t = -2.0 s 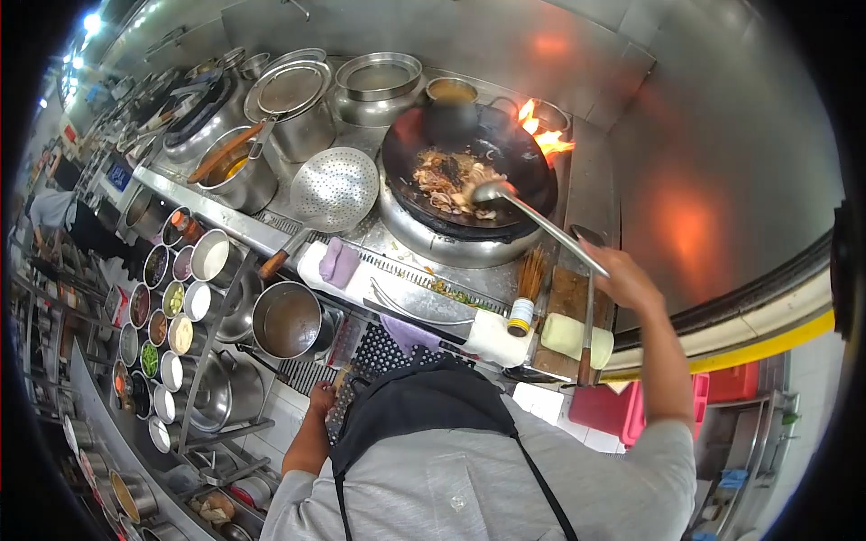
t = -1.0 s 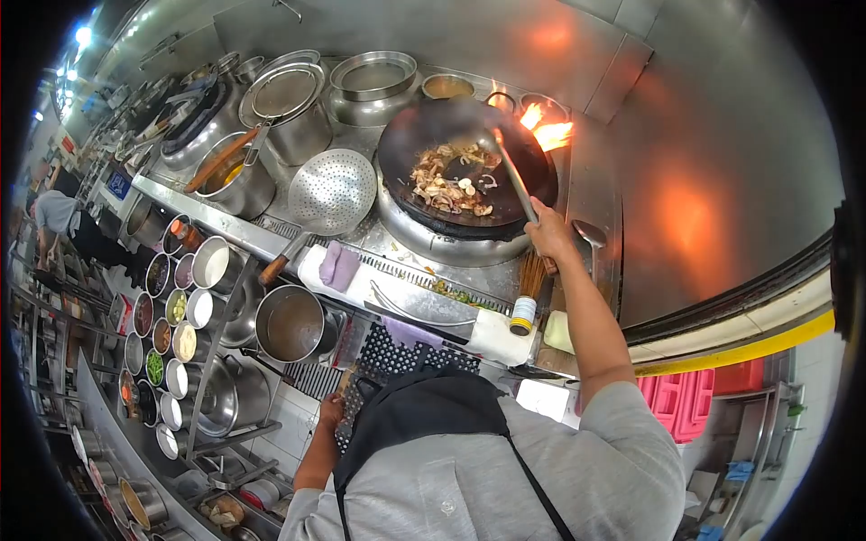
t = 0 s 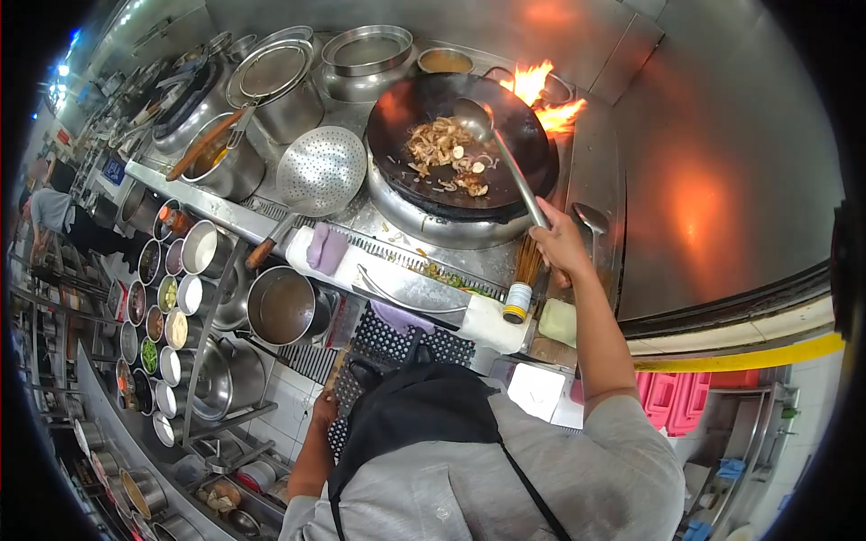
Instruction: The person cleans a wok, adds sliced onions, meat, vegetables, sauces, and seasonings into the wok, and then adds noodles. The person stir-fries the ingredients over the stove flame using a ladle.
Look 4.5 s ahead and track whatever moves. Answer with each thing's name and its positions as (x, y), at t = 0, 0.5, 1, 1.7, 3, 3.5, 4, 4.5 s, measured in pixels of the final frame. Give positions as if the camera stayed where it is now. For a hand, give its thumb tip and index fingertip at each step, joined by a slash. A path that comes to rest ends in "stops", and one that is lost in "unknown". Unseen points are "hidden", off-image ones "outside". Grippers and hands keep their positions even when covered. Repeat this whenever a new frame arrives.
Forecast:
long steel ladle with wooden grip: (514, 172) (507, 189) (507, 189) (507, 189) (507, 189) (512, 187) (528, 183) (506, 175)
small steel vegetable bowl: hidden hidden outside outside (228, 447) (359, 155) (432, 94) (283, 170)
left hand: (335, 397)/(337, 394) (332, 395)/(337, 395) (289, 482)/(284, 474) outside (251, 458)/(237, 438) (328, 181)/(326, 145) (406, 116)/(425, 76) (285, 204)/(273, 190)
right hand: (536, 233)/(540, 201) (466, 287)/(466, 266) (438, 352)/(441, 342) (424, 364)/(425, 361) (418, 281)/(409, 262) (526, 247)/(533, 220) (543, 268)/(537, 240) (511, 250)/(515, 227)

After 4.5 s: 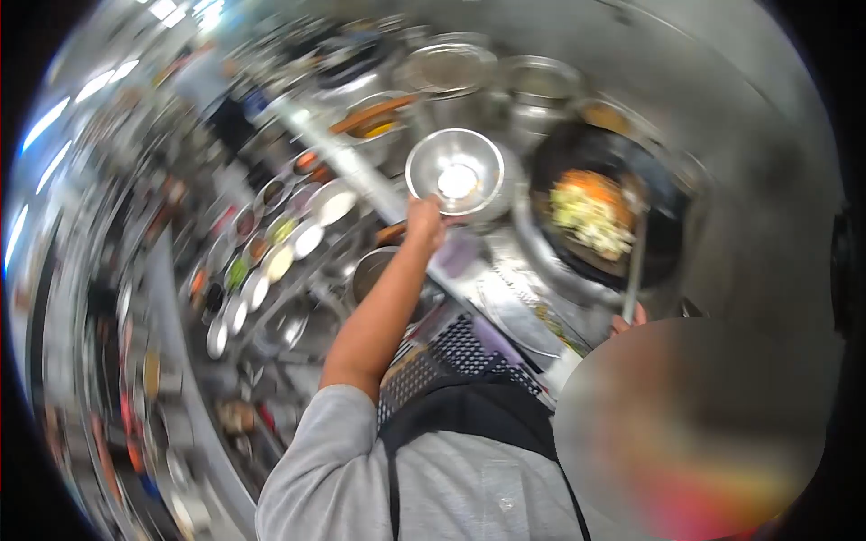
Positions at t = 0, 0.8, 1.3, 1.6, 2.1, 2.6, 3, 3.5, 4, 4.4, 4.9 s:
long steel ladle with wooden grip: (637, 250) (637, 228) (637, 213) (622, 268) (623, 252) (615, 220) (615, 238) (657, 267) (646, 221) (637, 241) (645, 259)
small steel vegetable bowl: (455, 172) (216, 502) hidden hidden hidden hidden hidden hidden hidden hidden hidden
orange-capped bottle of amber liquid: (314, 166) (314, 166) (314, 166) (314, 168) (303, 165) (262, 144) (393, 143) (509, 133) (494, 173) (494, 187) (489, 195)
left hand: (439, 200)/(430, 183) (236, 486)/(233, 492) (304, 215)/(287, 206) (330, 176)/(315, 165) (311, 160)/(287, 156) (249, 122)/(246, 118) (407, 141)/(412, 106) (506, 141)/(517, 123) (483, 185)/(493, 161) (488, 203)/(493, 173) (500, 212)/(501, 176)
right hand: (618, 321)/(629, 300) (607, 305)/(619, 289) (593, 310)/(617, 297) (616, 346)/(635, 321) (613, 307)/(630, 282) (612, 261)/(618, 245) (616, 296)/(630, 269) (640, 321)/(656, 300) (641, 270)/(651, 248) (661, 304)/(661, 263) (630, 318)/(649, 295)

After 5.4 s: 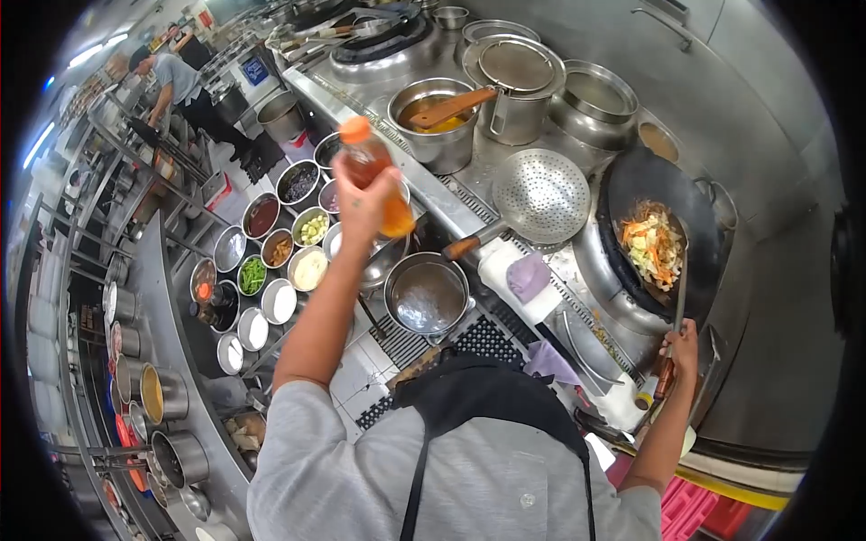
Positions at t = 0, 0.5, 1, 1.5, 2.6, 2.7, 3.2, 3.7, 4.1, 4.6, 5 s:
long steel ladle with wooden grip: (681, 295) (675, 289) (674, 296) (696, 290) (690, 350) (686, 348) (693, 323) (696, 313) (695, 318) (708, 317) (710, 283)
large black wok: (663, 237) (663, 237) (663, 237) (663, 237) (658, 244) (661, 246) (662, 249) (651, 260) (657, 251) (666, 234) (662, 236)
orange-capped bottle of amber liquid: (375, 179) (354, 145) (359, 153) stops
left hand: (398, 169)/(362, 147) (368, 141)/(356, 133) (378, 163)/(359, 147) (343, 163)/(326, 158) (668, 313)/(657, 306) (662, 320)/(651, 313) (649, 333)/(638, 323) (641, 332)/(626, 326) (639, 330)/(628, 321) (656, 297)/(648, 290) (606, 376)/(596, 371)
right hand: (669, 331)/(676, 319) (665, 323)/(679, 301) (661, 325)/(678, 310) (677, 325)/(692, 311) (692, 418)/(707, 376) (685, 412)/(698, 370) (680, 377)/(691, 344) (687, 361)/(696, 333) (682, 373)/(699, 339) (685, 359)/(705, 340) (698, 318)/(705, 295)

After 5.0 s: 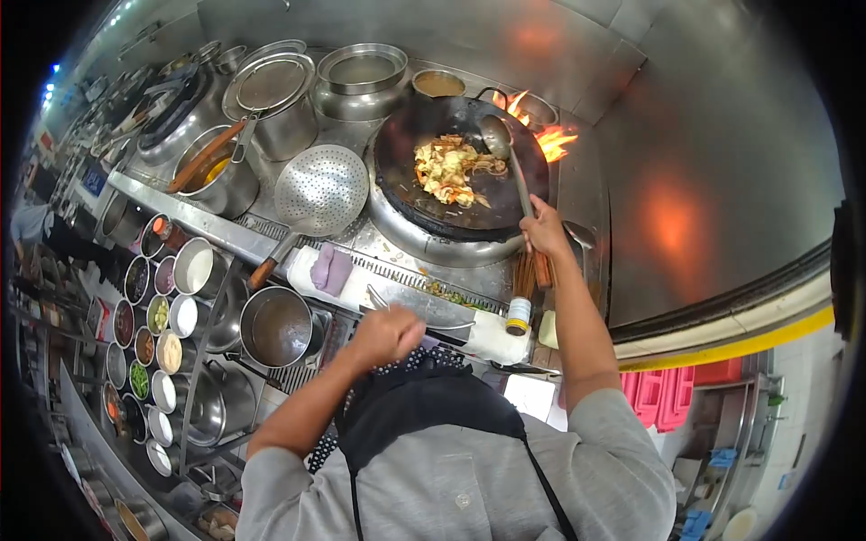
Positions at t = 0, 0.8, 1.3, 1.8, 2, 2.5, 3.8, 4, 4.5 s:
long steel ladle with wooden grip: (520, 183) (538, 218) (498, 199) (308, 347) (305, 341) (309, 335) (306, 337) (326, 305) (477, 190)
left hand: (423, 328)/(412, 327) (460, 371)/(467, 353) (452, 380)/(464, 362) (317, 447)/(317, 442) (296, 429)/(294, 424) (244, 273)/(241, 260) (329, 424)/(323, 414) (364, 398)/(361, 389) (473, 364)/(474, 362)
right hand: (521, 222)/(524, 196) (568, 276)/(563, 241) (525, 292)/(519, 264) (370, 369)/(348, 345) (341, 362)/(328, 340) (331, 353)/(324, 332) (350, 355)/(339, 346) (389, 333)/(374, 320) (513, 225)/(501, 215)

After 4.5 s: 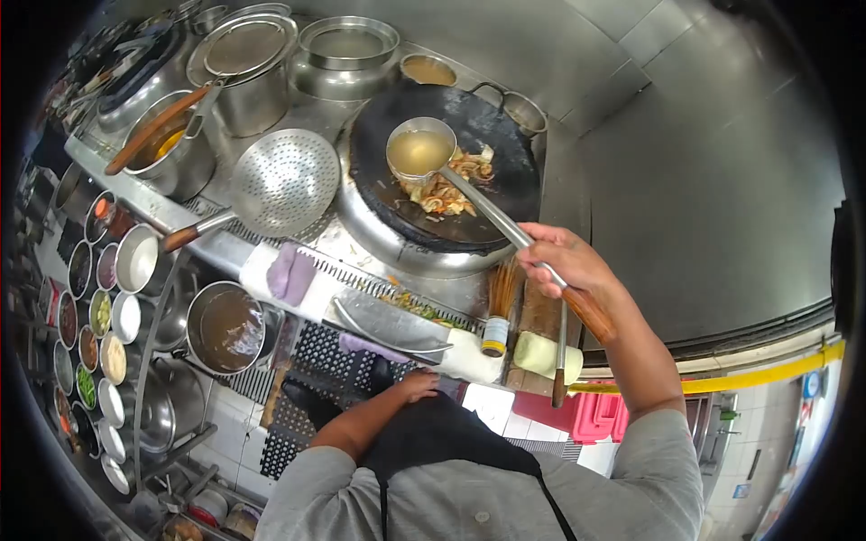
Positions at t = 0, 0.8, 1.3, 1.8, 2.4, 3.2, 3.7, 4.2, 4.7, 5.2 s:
long steel ladle with wooden grip: (484, 207) (538, 179) (477, 250) (481, 266) (375, 261) (247, 366) (245, 363) (229, 358) (218, 357) (179, 377)
small metal seasoning spoon: hidden hidden hidden hidden (113, 481) (93, 469) (103, 461) (105, 406) (113, 406) (108, 411)
left hand: (438, 377)/(438, 375) (335, 391)/(340, 392) (292, 439)/(292, 439) (281, 406)/(283, 408) (196, 441)/(198, 441) (92, 471)/(90, 468) (96, 490)/(98, 486) (86, 422)/(93, 422) (94, 437)/(99, 433) (91, 444)/(96, 441)
right hand: (524, 255)/(507, 239) (559, 234)/(559, 200) (505, 310)/(497, 268) (526, 337)/(516, 294) (455, 362)/(444, 307) (295, 401)/(276, 373) (289, 393)/(274, 368) (278, 395)/(261, 367) (271, 399)/(253, 369) (236, 415)/(220, 383)

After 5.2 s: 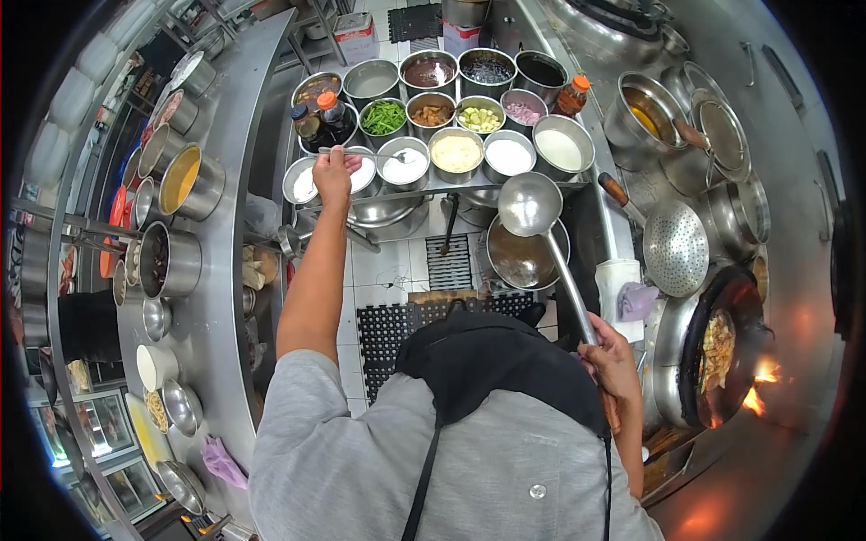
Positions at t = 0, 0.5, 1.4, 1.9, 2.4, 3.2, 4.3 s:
long steel ladle with wooden grip: (563, 270) (554, 263) (549, 262) (540, 269) (550, 274) (569, 278) (584, 285)
small metal seasoning spoon: (382, 156) (386, 162) (382, 161) (463, 187) (386, 151) (424, 143) (509, 149)
left hand: (339, 146)/(345, 152) (342, 150)/(350, 155) (340, 152)/(347, 158) (429, 164)/(435, 171) (350, 141)/(357, 145) (390, 125)/(397, 132) (503, 128)/(498, 136)
right hand: (584, 349)/(585, 315) (576, 340)/(574, 305) (575, 337)/(573, 301) (569, 337)/(564, 304) (576, 345)/(570, 309) (584, 352)/(583, 318) (594, 357)/(593, 325)

